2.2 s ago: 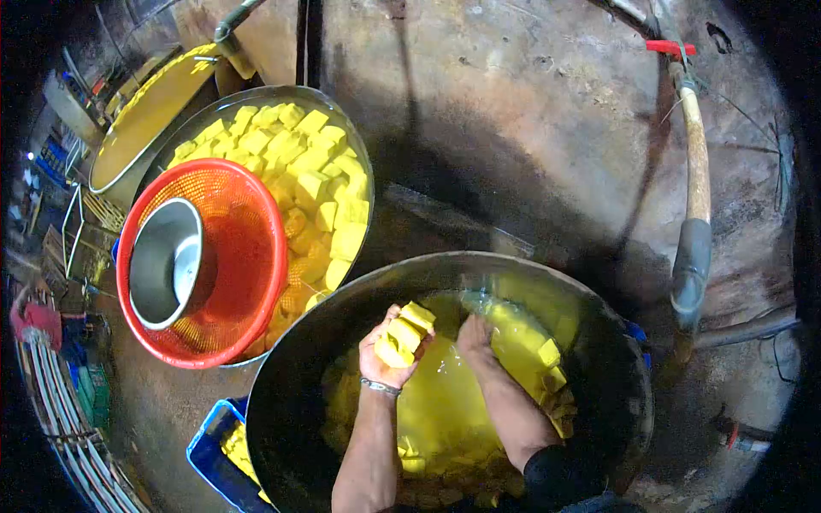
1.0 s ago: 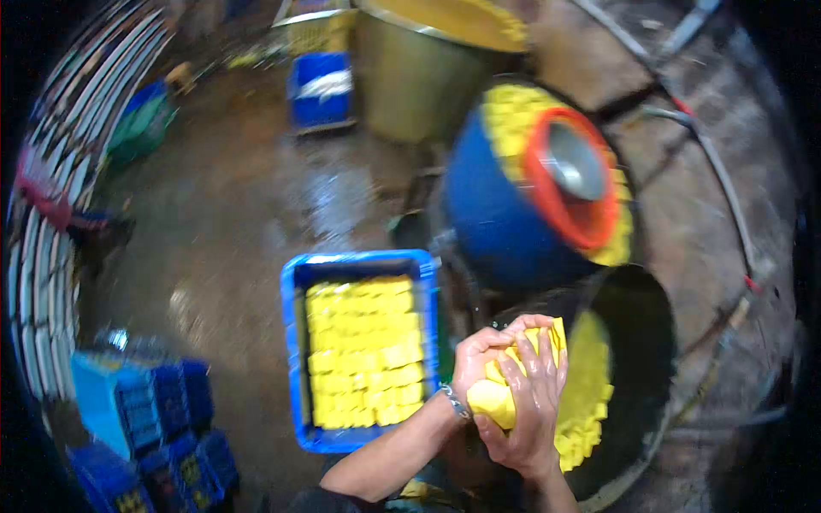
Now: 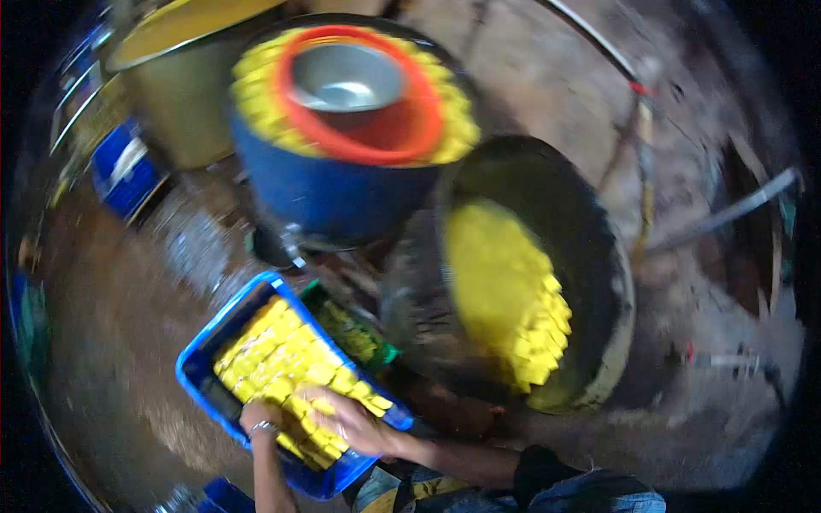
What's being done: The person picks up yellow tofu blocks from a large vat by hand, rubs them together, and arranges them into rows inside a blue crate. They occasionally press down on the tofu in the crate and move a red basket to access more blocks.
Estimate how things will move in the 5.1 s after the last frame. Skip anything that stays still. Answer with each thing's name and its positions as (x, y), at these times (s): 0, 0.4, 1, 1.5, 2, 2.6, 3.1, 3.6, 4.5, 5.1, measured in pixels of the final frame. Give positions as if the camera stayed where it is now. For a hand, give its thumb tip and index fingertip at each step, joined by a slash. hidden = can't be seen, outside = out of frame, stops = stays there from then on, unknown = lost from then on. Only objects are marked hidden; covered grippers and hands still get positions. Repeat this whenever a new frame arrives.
handful of yellow tofu blocks: hidden hidden hidden (488, 231) (473, 207) (467, 236) (538, 173) (324, 382) (280, 351) hidden
left hand: (273, 404)/(268, 404) (555, 214)/(549, 194) (455, 257)/(453, 250) (472, 225)/(477, 219) (460, 194)/(469, 190) (456, 223)/(460, 218) (505, 150)/(528, 145) (289, 406)/(300, 352) (280, 388)/(290, 367) (316, 353)/(304, 344)
right hand: (310, 413)/(300, 390) (505, 311)/(497, 294) (485, 305)/(476, 297) (499, 229)/(504, 213) (473, 240)/(475, 228) (512, 220)/(516, 209) (469, 210)/(477, 202) (513, 213)/(503, 203) (271, 378)/(273, 353) (352, 417)/(340, 396)

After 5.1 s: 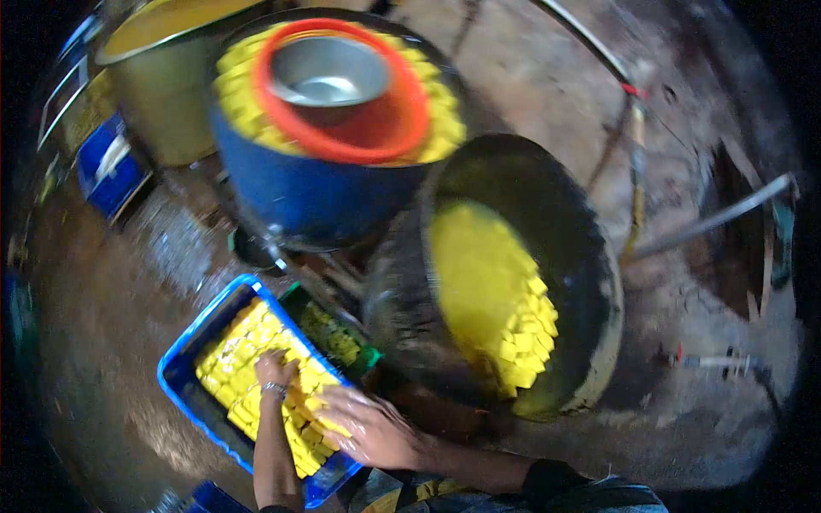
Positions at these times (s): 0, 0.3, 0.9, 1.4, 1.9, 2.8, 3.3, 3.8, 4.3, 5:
handful of yellow tofu blocks: hidden hidden hidden (466, 266) (481, 245) (525, 213) (304, 417) (271, 446) (227, 398) hidden
left hand: (297, 359)/(286, 349) (312, 323)/(295, 311) (438, 335)/(434, 331) (463, 253)/(465, 252) (469, 233)/(478, 229) (509, 193)/(522, 183) (256, 404)/(270, 366) (259, 430)/(263, 399) (234, 407)/(238, 388) (228, 384)/(220, 361)
right hand: (334, 430)/(321, 409) (525, 339)/(521, 325) (475, 309)/(473, 296) (502, 275)/(504, 263) (534, 287)/(536, 274) (532, 299)/(542, 289) (522, 294)/(522, 280) (275, 493)/(256, 471) (198, 397)/(210, 373) (344, 480)/(328, 451)

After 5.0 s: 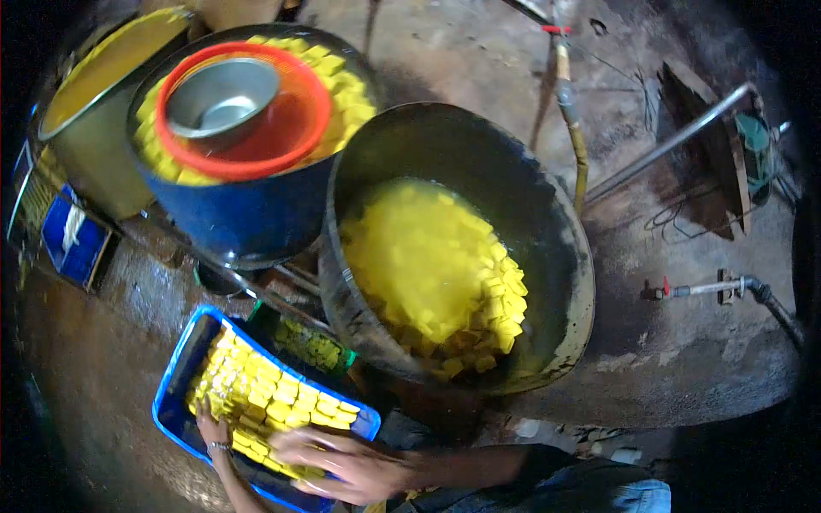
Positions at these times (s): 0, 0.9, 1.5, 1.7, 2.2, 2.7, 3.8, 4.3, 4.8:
handful of yellow tofu blocks: hidden hidden (432, 245) (410, 236) (410, 237) (392, 206) (452, 199) (380, 249) (293, 447)
left hand: (218, 411)/(205, 392) (393, 325)/(391, 321) (420, 229)/(439, 223) (397, 223)/(408, 214) (393, 225)/(406, 216) (375, 196)/(384, 189) (426, 179)/(450, 176) (315, 233)/(333, 182) (265, 449)/(265, 420)
right hand: (300, 480)/(279, 454) (499, 288)/(476, 275) (431, 254)/(436, 227) (464, 237)/(471, 220) (480, 252)/(479, 247) (408, 217)/(408, 208) (489, 246)/(496, 243) (500, 225)/(482, 204) (279, 420)/(267, 401)

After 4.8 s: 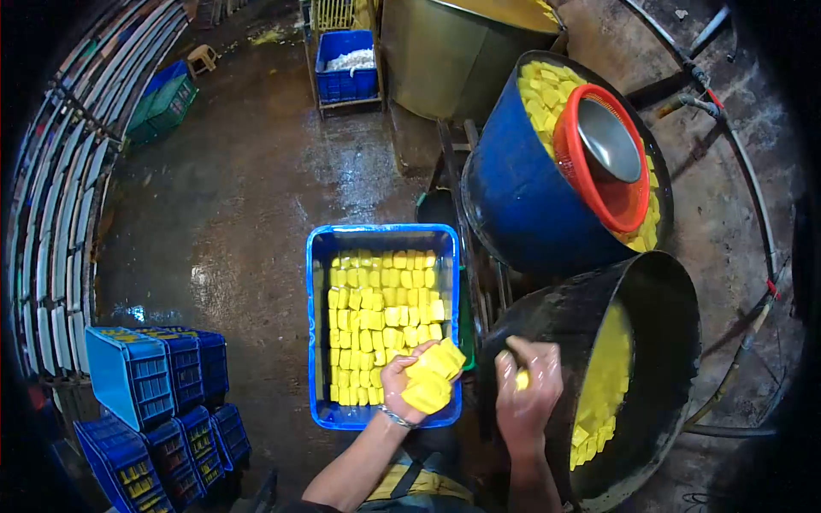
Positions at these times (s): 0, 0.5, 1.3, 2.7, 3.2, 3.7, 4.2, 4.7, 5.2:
handful of yellow tofu blocks: (432, 376) (386, 338) hidden hidden hidden hidden hidden hidden hidden
handful of yellow tofu blocks: hidden hidden hidden hidden hidden (597, 395) (620, 349) (643, 328) (668, 348)
left hand: (412, 354)/(437, 340) (383, 316)/(407, 314) (415, 297)/(416, 289) (602, 368)/(595, 353) (582, 388)/(583, 385) (603, 389)/(602, 385) (607, 335)/(615, 338) (642, 310)/(650, 314) (649, 323)/(658, 324)
right hand: (501, 355)/(514, 337) (371, 348)/(383, 314) (528, 359)/(523, 329) (594, 408)/(609, 402) (582, 412)/(597, 402) (635, 403)/(632, 402) (641, 348)/(647, 349) (602, 389)/(617, 394) (690, 363)/(692, 348)

